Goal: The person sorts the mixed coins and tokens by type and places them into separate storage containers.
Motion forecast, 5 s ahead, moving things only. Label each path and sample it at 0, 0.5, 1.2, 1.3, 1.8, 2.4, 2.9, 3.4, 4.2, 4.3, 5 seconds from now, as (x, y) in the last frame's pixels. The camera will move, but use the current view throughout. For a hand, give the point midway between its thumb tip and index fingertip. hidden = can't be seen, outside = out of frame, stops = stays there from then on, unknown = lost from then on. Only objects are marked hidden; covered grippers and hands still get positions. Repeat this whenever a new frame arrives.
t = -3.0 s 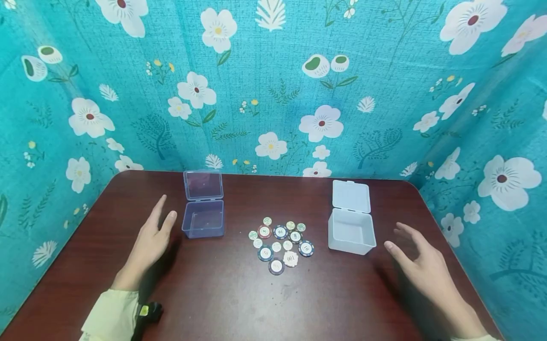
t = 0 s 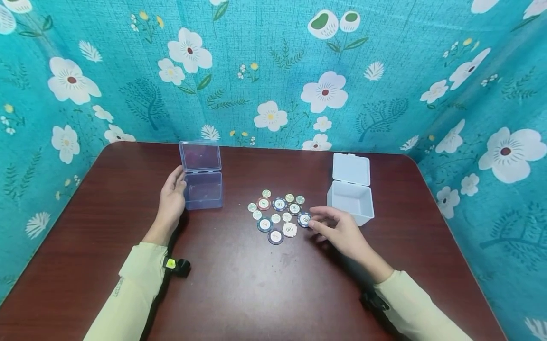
right hand: (313, 218) (303, 217) (296, 217) (295, 218) (294, 218) (290, 218) (290, 216) (291, 214) (289, 218) stops

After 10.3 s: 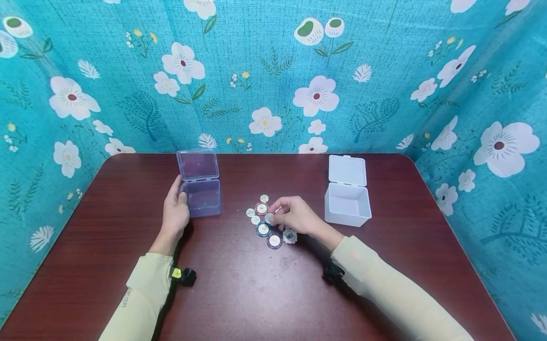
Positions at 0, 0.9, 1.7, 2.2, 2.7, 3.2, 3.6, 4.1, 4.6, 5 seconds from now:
silver coin: (269, 218) (246, 213) (224, 205) (215, 199) (209, 197) (205, 209) stops
right hand: (274, 218) (251, 213) (231, 205) (221, 199) (215, 197) (222, 200) (246, 204) (268, 217) (277, 222) (277, 223)

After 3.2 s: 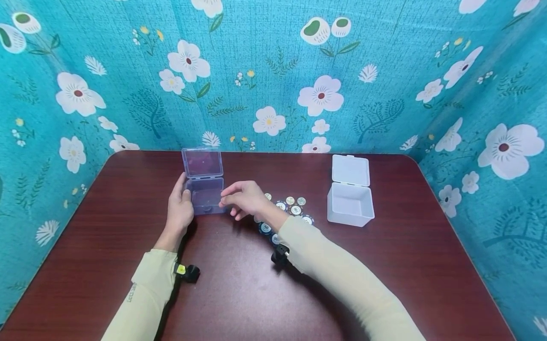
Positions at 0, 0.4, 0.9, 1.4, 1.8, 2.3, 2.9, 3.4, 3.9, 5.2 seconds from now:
right hand: (226, 198) (249, 203) (271, 216) (280, 221) (280, 222) (281, 220) (281, 222) (282, 223) (277, 218) (276, 219)

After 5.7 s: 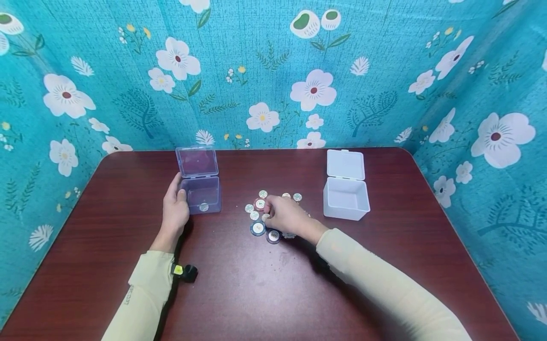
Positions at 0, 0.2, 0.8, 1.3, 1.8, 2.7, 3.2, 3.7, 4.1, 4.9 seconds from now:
silver coin: (266, 218) (266, 218) (266, 218) (263, 217) (253, 215) (232, 204) (221, 198) (212, 196) (207, 193) (214, 196)
right hand: (271, 218) (271, 218) (270, 220) (265, 219) (255, 214) (235, 203) (224, 198) (217, 195) (212, 191) (232, 195)

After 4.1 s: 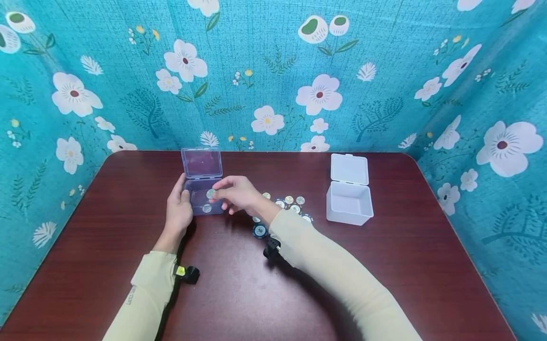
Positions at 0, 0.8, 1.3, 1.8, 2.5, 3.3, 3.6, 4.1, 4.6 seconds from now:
right hand: (216, 192) (236, 197) (250, 212) (258, 218) stops

